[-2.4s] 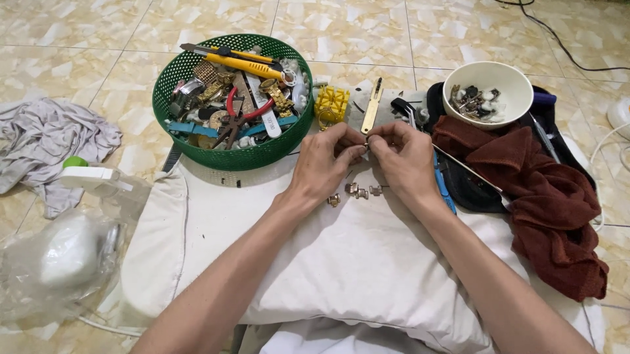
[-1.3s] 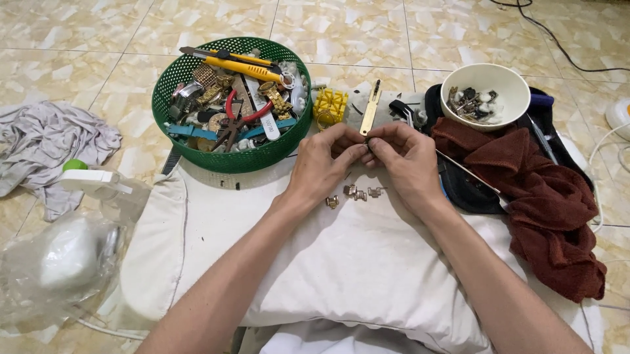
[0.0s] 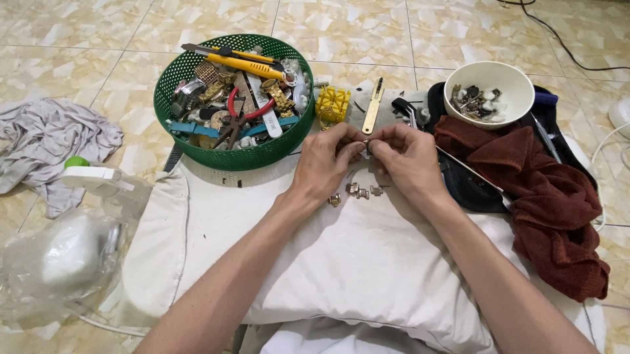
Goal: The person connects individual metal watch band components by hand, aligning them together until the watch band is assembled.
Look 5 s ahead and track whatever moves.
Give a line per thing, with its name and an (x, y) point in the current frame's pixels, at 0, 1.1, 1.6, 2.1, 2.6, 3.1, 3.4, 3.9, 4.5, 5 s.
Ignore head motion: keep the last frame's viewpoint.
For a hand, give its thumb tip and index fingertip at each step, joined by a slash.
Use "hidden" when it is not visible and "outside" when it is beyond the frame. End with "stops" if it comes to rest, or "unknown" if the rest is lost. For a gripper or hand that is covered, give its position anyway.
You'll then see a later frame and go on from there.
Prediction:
right hand: (374, 148)/(369, 141) (380, 141)/(374, 136) (375, 147)/(371, 141) (378, 144)/(373, 139) (376, 146)/(370, 141) (377, 142)/(372, 137) (379, 144)/(374, 138) (382, 138)/(377, 132) (376, 143)/(371, 138) (376, 142)/(373, 137)

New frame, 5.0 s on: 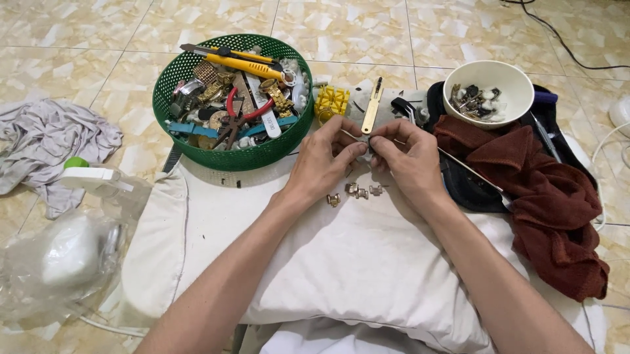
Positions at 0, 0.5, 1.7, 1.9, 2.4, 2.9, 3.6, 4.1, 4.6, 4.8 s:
left hand: (361, 148)/(360, 135) (366, 154)/(369, 137) (357, 143)/(363, 133) (354, 141)/(364, 132) (355, 144)/(363, 133) (354, 136)/(363, 135) stops

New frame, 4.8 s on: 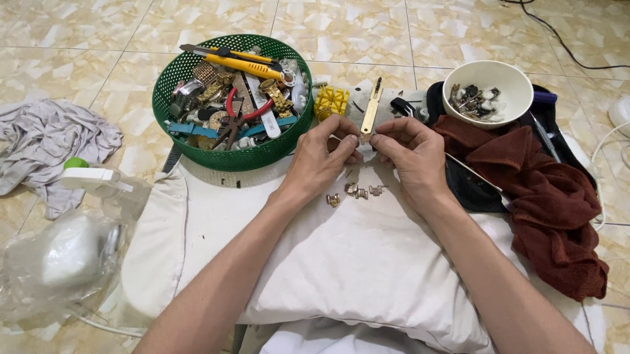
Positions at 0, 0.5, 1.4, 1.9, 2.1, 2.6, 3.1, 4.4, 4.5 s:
left hand: (353, 139)/(360, 137) (351, 140)/(358, 136) (354, 140)/(362, 129) (355, 143)/(365, 132) (356, 143)/(363, 142) (357, 140)/(359, 155) stops
right hand: (375, 141)/(380, 130) (375, 141)/(380, 130) (371, 144)/(374, 131) (371, 143)/(374, 132) (374, 144)/(377, 133) (373, 144)/(375, 135) (374, 146)/(379, 138) (376, 142)/(380, 137) (371, 151)/(375, 144)

